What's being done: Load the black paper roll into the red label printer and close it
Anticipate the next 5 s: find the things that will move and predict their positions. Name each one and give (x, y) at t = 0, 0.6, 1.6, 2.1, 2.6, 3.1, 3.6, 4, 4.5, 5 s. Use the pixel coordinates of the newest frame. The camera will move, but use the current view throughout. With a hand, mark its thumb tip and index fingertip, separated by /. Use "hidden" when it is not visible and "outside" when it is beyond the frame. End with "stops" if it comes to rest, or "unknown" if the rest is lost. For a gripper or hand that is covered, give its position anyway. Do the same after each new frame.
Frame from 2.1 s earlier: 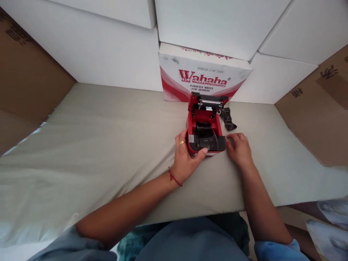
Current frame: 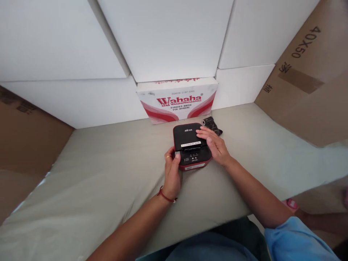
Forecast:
black paper roll: hidden hidden hidden hidden (186, 143) (191, 142) (229, 135) (229, 139) stops
black paper roll: (208, 122) (208, 122) (208, 122) (208, 122) (208, 122) (208, 122) (208, 122) (209, 124) (204, 136) (191, 141)
right hand: (208, 139)/(194, 138) (203, 146)/(192, 143) (212, 143)/(201, 140) (209, 133)/(200, 133) (196, 141)/(191, 140) (201, 142)/(195, 135) (232, 132)/(228, 129) (210, 124)/(205, 119) (213, 140)/(207, 134) (193, 141)/(190, 140)

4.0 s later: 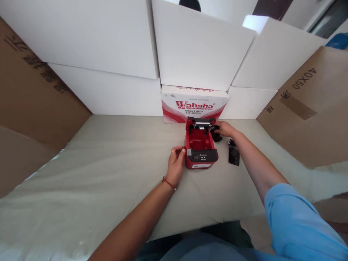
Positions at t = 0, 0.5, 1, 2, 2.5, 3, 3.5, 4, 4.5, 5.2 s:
black paper roll: (216, 130) (216, 138) (199, 142) stops
left hand: (183, 148)/(182, 149) (186, 146)/(184, 148) (205, 167)/(206, 156) (196, 162)/(204, 159) (199, 164)/(206, 159) (203, 164)/(208, 162) (203, 163)/(209, 159) (204, 167)/(212, 162) (199, 163)/(209, 158) (185, 148)/(181, 142)
right hand: (215, 131)/(211, 126) (222, 143)/(215, 138) (199, 143)/(196, 142) (218, 115)/(206, 120) (214, 147)/(204, 144) (213, 148)/(204, 144) (212, 150)/(204, 143) (211, 150)/(202, 145) (218, 151)/(210, 146) (216, 149)/(212, 138)

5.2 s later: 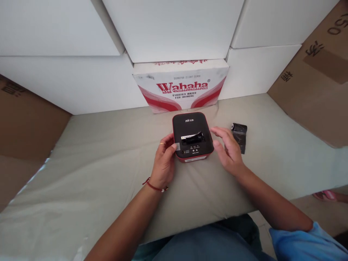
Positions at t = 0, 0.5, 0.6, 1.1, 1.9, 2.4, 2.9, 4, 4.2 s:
black paper roll: (239, 128) (239, 128) (239, 128) (239, 128) (239, 128) (241, 131) (201, 130) (181, 144) (181, 144)
black paper roll: (191, 136) (191, 136) (191, 136) (189, 135) (216, 130) (197, 147) stops
left hand: (177, 144)/(173, 136) (179, 144)/(169, 139) (178, 145)/(169, 141) (176, 144)/(172, 140) (180, 142)/(175, 140) (180, 142)/(176, 140) (180, 142)/(176, 140) (198, 154)/(201, 147) (196, 154)/(200, 149)
right hand: (213, 143)/(207, 130) (202, 158)/(195, 154) (204, 159)/(196, 154) (197, 133)/(192, 132) (227, 127)/(223, 123) (241, 133)/(239, 126) (211, 132)/(206, 122) (211, 98)/(202, 97) (205, 98)/(201, 97)

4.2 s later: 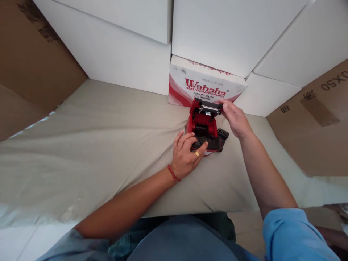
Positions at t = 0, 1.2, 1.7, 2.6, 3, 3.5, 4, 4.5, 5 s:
black paper roll: (202, 130) (202, 130) (202, 130) (202, 130) (202, 130) (202, 130) (201, 128) (234, 137) (235, 138)
black paper roll: (223, 134) (223, 134) (223, 134) (223, 134) (223, 134) (223, 134) (223, 134) (223, 134) (234, 128)
left hand: (203, 148)/(209, 143) (203, 149)/(214, 147) (203, 150)/(209, 151) (192, 135)/(188, 125) (190, 135)/(185, 128) (190, 133)/(185, 130) stops
right hand: (227, 102)/(220, 101) (223, 121)/(213, 118) (216, 135)/(209, 128) (220, 135)/(209, 129) (229, 127)/(214, 125) (213, 125)/(209, 124) (209, 132)/(206, 126) (242, 137)/(237, 133) (233, 130)/(232, 124)

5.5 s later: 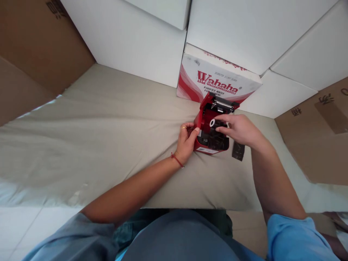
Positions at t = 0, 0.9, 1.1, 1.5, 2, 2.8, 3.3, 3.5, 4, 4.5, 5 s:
black paper roll: (217, 124) (210, 124) (210, 129) (210, 129) (210, 129) (210, 129) (210, 129) (210, 129) (210, 129) (207, 126) (244, 129)
left hand: (198, 127)/(194, 125) (214, 151)/(217, 140) (213, 152)/(220, 144) (213, 152)/(218, 148) (209, 151)/(215, 150) (207, 150)/(214, 143) (199, 130)/(194, 124) stops
right hand: (217, 128)/(212, 121) (211, 126)/(206, 123) (221, 117)/(216, 118) (243, 110)/(227, 108) (233, 131)/(220, 130) (229, 135)/(219, 133) (226, 147)/(216, 143) (223, 153)/(215, 147) (223, 134)/(214, 134) (207, 129)/(207, 127) (243, 132)/(238, 127)

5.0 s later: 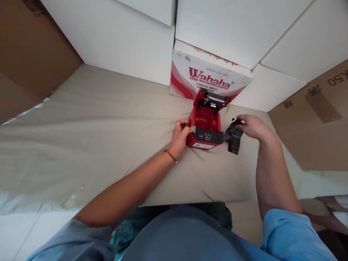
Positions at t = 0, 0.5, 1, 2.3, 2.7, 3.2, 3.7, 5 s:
black paper roll: (234, 143) (238, 131) (256, 117) (205, 124) hidden hidden hidden (206, 122)
black paper roll: (237, 123) (227, 111) stops
left hand: (192, 128)/(187, 123) (192, 128)/(188, 123) (192, 128)/(188, 123) (206, 142)/(213, 140) (204, 144)/(213, 141) (203, 146)/(212, 142) (192, 127)/(190, 119) (192, 126)/(187, 122)
right hand: (238, 126)/(233, 122) (237, 134)/(234, 129) (257, 125)/(249, 117) unknown

